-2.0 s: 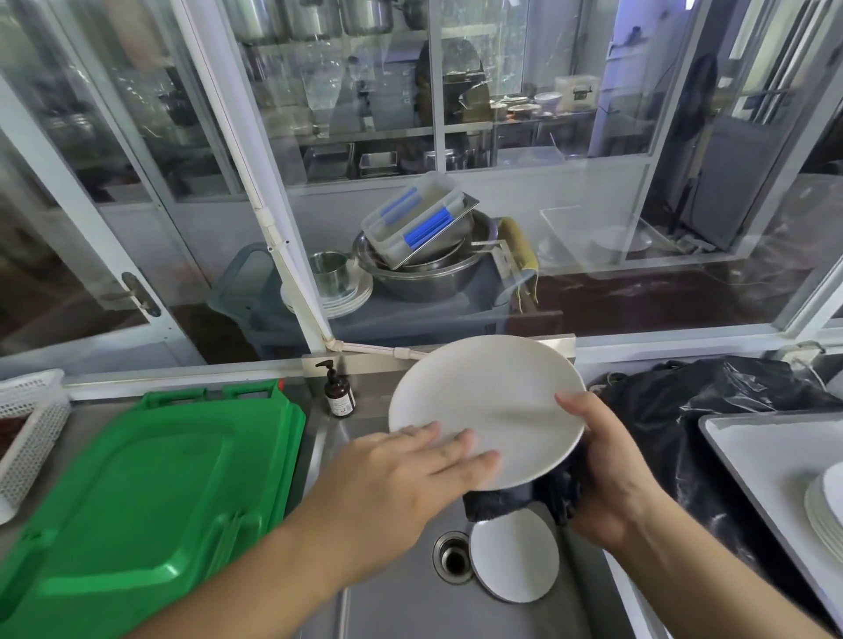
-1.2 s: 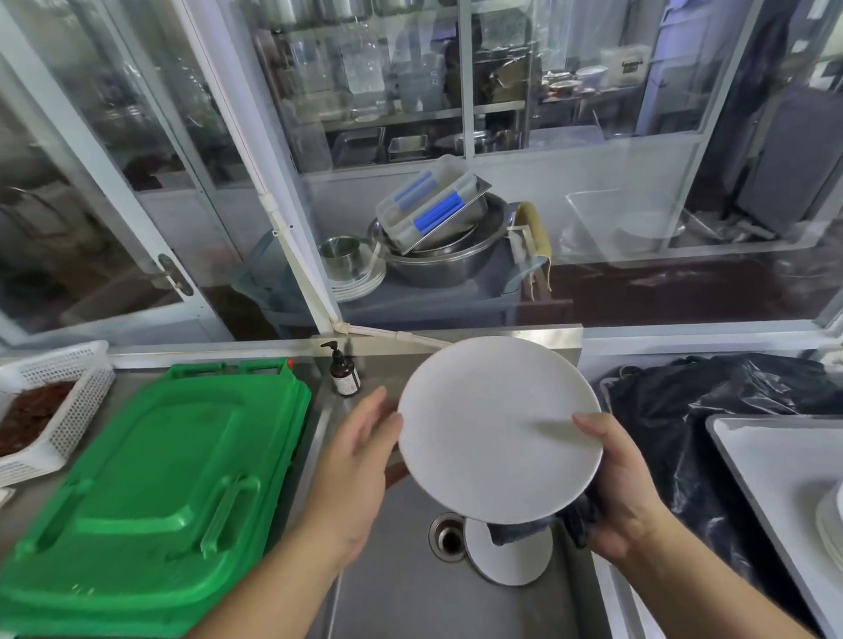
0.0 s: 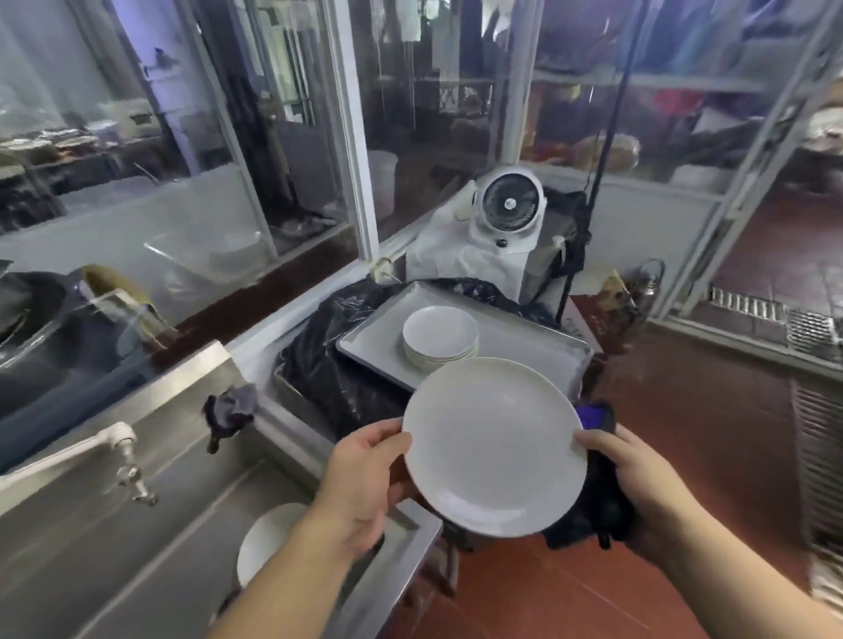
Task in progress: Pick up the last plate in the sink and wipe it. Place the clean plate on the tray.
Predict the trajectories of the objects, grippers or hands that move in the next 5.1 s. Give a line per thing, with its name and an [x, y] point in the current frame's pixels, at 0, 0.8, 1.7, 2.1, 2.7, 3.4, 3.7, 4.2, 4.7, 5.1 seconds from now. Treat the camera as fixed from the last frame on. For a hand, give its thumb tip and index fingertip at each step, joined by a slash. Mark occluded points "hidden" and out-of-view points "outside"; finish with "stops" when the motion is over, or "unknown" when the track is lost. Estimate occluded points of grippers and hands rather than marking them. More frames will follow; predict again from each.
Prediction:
white round plate: [495, 447] [703, 374] [492, 307] [452, 314] [444, 329] [443, 330] [442, 331] [442, 331] [442, 331] hidden
black and purple cloth: [597, 485] [804, 404] [541, 292] [489, 294] [473, 305] [472, 304] [480, 294] [467, 297] [453, 463] outside
left hand: [410, 439]/[420, 426] [643, 364]/[647, 355] [457, 318]/[457, 316] [429, 329]/[426, 325] [419, 342]/[423, 338] [415, 343]/[418, 341] [415, 343]/[408, 345] [437, 373]/[424, 377] [484, 601]/[443, 611] outside
right hand: [576, 438]/[564, 427] [777, 372]/[769, 365] [522, 286]/[527, 282] [471, 291]/[482, 286] [464, 306]/[463, 302] [462, 304]/[466, 301] [474, 294]/[479, 292] [463, 299]/[464, 295] [466, 474]/[463, 460] outside

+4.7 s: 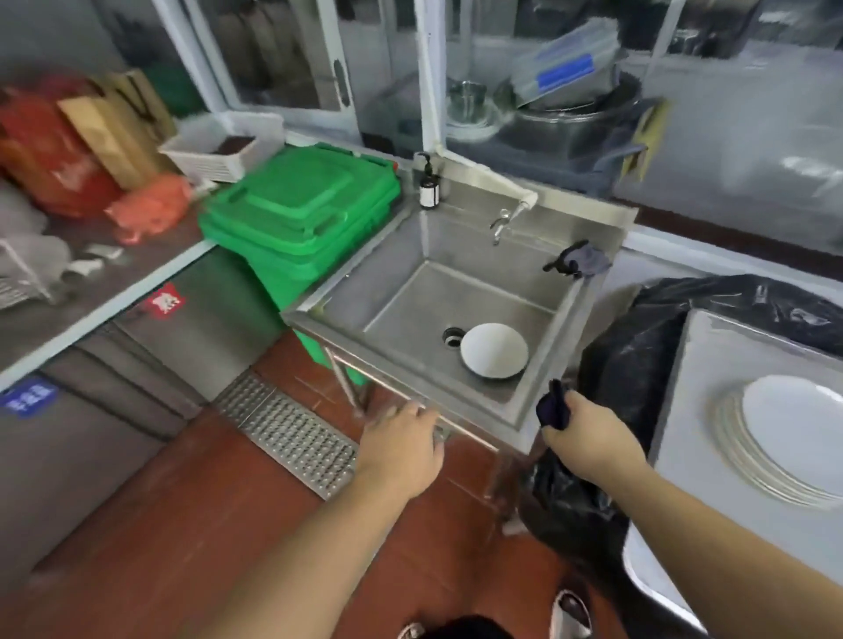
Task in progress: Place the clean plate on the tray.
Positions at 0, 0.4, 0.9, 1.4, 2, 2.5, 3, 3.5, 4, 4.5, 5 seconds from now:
white round plate: [494, 350] [494, 350] [494, 350] [494, 350] [494, 350] [494, 350] [492, 342] [492, 349] [482, 345] [462, 323] [413, 282]
black and purple cloth: [553, 407] [406, 397] [395, 311] [458, 311] [480, 332] [484, 353] [491, 368] [490, 376] [488, 377] [479, 354] [457, 298]
left hand: [441, 438]/[434, 411] [315, 447]/[304, 434] [323, 328]/[315, 322] [385, 297]/[383, 295] [407, 301]/[414, 303] [439, 323]/[441, 325] [461, 335]/[463, 337] [464, 341]/[465, 341] [455, 337]/[457, 336] [446, 319]/[451, 318] [397, 278]/[401, 274]
right hand: [546, 423]/[561, 420] [408, 413]/[415, 395] [398, 317]/[400, 307] [455, 306]/[462, 304] [481, 322]/[487, 330] [486, 341]/[493, 349] [495, 357]/[500, 362] [493, 366]/[498, 373] [492, 366]/[498, 374] [484, 341]/[491, 349] [463, 284]/[466, 288]

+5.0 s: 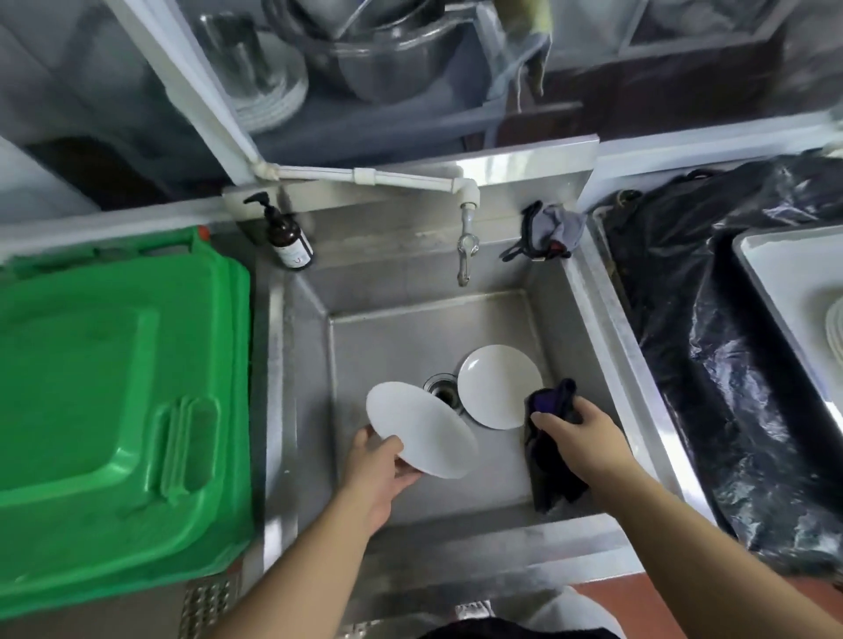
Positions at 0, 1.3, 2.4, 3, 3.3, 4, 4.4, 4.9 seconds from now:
white round plate: [421, 430] [628, 310] [692, 192] [524, 7] [670, 167] [576, 65] [682, 48] [651, 107]
black and purple cloth: [551, 445] [467, 90] outside [528, 100] outside [610, 172] [690, 170] [731, 285]
left hand: [401, 448]/[388, 423] [525, 394]/[548, 286] [583, 357]/[568, 135] [424, 257]/[409, 33] [564, 335]/[542, 115] [518, 284]/[489, 2] unknown
right hand: [536, 414]/[543, 415] [498, 171]/[460, 88] outside [531, 219]/[475, 113] outside [635, 83]/[614, 54] outside outside/[722, 9]

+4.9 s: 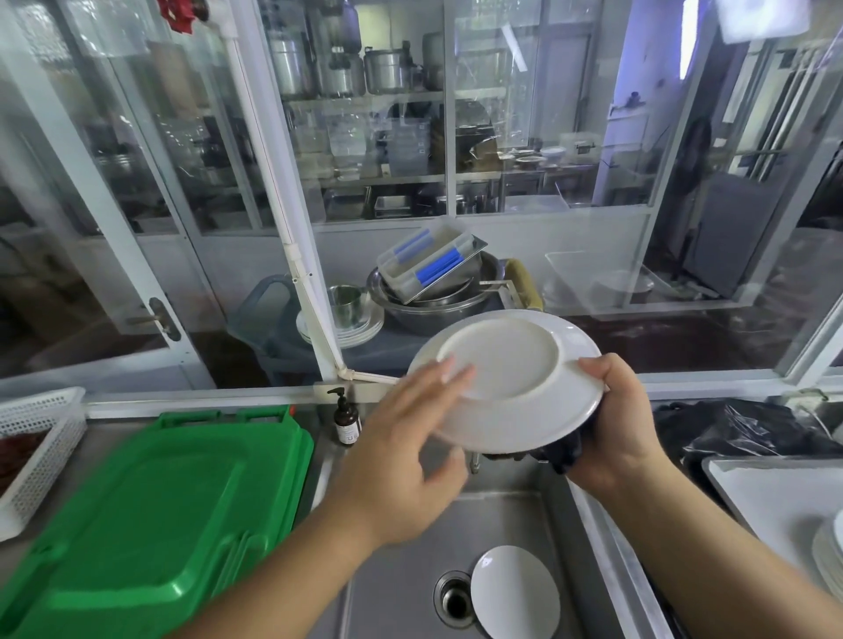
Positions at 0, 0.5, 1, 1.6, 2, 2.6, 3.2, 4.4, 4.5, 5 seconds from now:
white round plate: [507, 381] [475, 399] [462, 406] [469, 457] [442, 396] [444, 379] [462, 377] [478, 405] [475, 397] [504, 429]
black and purple cloth: [553, 452] [564, 440] [552, 389] [412, 372] [507, 341] [536, 416] [548, 407] [560, 425] [553, 436] [586, 406]
left hand: [456, 445]/[471, 369] [415, 412]/[428, 397] [428, 433]/[433, 405] [444, 453]/[449, 429] [416, 438]/[419, 407] [425, 428]/[410, 376] [414, 398]/[420, 359] [419, 414]/[428, 372] [427, 414]/[429, 371] [428, 403]/[439, 379]
right hand: [584, 363]/[537, 350] [545, 386]/[517, 384] [542, 350]/[535, 364] [420, 388]/[411, 368] [502, 306]/[500, 322] [518, 361]/[510, 367] [535, 352]/[515, 358] [553, 372]/[529, 373] [556, 379]/[536, 379] [572, 373]/[547, 379]

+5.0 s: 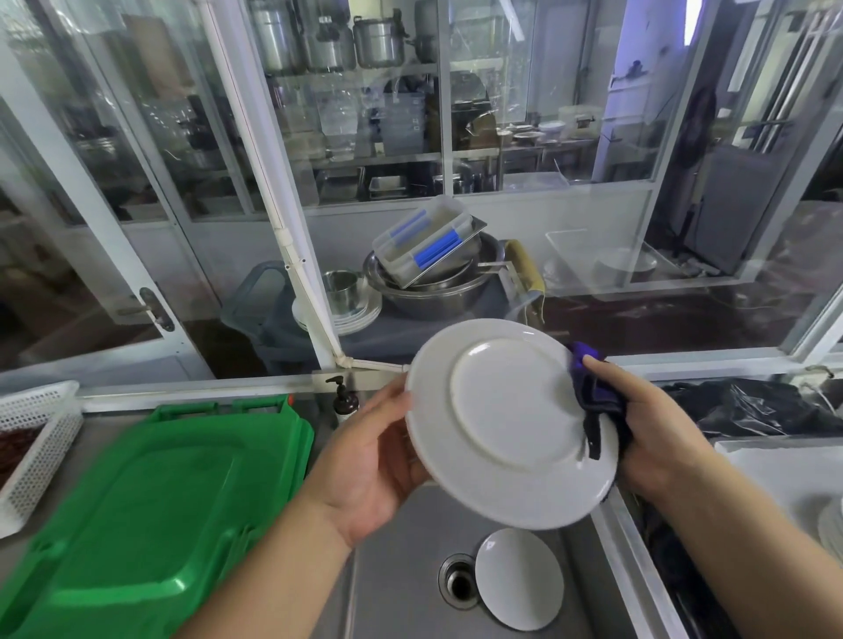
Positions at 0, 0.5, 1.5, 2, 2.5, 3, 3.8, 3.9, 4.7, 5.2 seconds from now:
white round plate: [511, 423] [492, 390] [485, 368] [481, 378] [484, 379] [498, 394] [489, 396] [494, 397] [492, 421] [463, 376]
black and purple cloth: [598, 397] [580, 421] [566, 420] [580, 422] [538, 469] [534, 408] [523, 398] [535, 372] [504, 358] [545, 431]
left hand: [430, 398]/[441, 371] [430, 405]/[435, 362] [446, 409]/[443, 361] [407, 391]/[418, 357] [441, 411]/[436, 359] [483, 424]/[502, 379] [464, 428]/[487, 383] [466, 433]/[484, 384] [455, 447]/[475, 400] [441, 414]/[446, 366]
right hand: [583, 362]/[556, 368] [576, 365]/[548, 364] [575, 357]/[548, 354] [582, 371]/[549, 364] [558, 392]/[536, 395] [514, 400]/[525, 407] [505, 382]/[519, 389] [515, 358]/[525, 357] [484, 356]/[503, 358] [532, 377]/[525, 383]

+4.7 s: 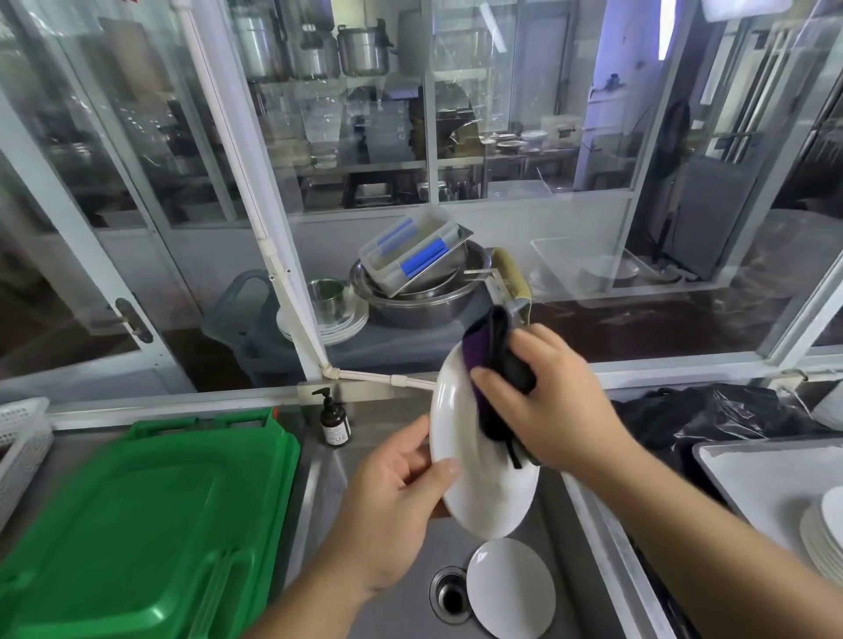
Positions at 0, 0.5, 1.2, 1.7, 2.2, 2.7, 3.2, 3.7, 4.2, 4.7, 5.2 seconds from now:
white round plate: [485, 437] [455, 392] [481, 398] [492, 419] [500, 451] [611, 577] outside outside outside outside outside
black and purple cloth: [497, 373] [538, 445] [531, 445] [564, 482] [566, 533] outside outside hidden outside outside outside
left hand: [447, 465]/[467, 416] [434, 432]/[438, 384] [460, 465]/[481, 425] [428, 490]/[499, 453] [399, 427]/[401, 397] [508, 542]/[526, 529] outside outside outside outside outside
right hand: [476, 371]/[495, 373] [524, 390]/[516, 396] [524, 381]/[511, 398] [565, 377]/[524, 395] [574, 438]/[529, 444] [717, 599]/[650, 608] outside unknown

